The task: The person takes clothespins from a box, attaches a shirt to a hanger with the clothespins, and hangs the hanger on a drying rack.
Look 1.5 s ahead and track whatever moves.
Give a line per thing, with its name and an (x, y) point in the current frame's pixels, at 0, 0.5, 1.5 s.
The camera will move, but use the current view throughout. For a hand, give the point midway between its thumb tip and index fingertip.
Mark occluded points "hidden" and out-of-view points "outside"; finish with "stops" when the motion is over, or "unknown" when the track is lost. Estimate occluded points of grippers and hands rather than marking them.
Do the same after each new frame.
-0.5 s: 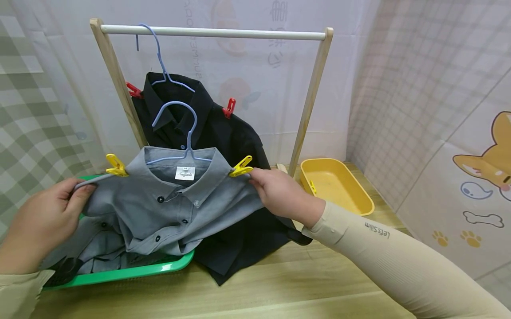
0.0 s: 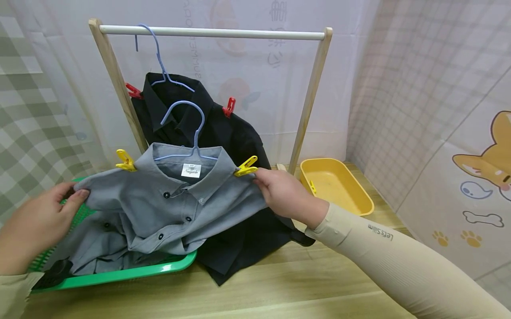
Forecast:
left hand: (87, 193) (76, 216) unknown

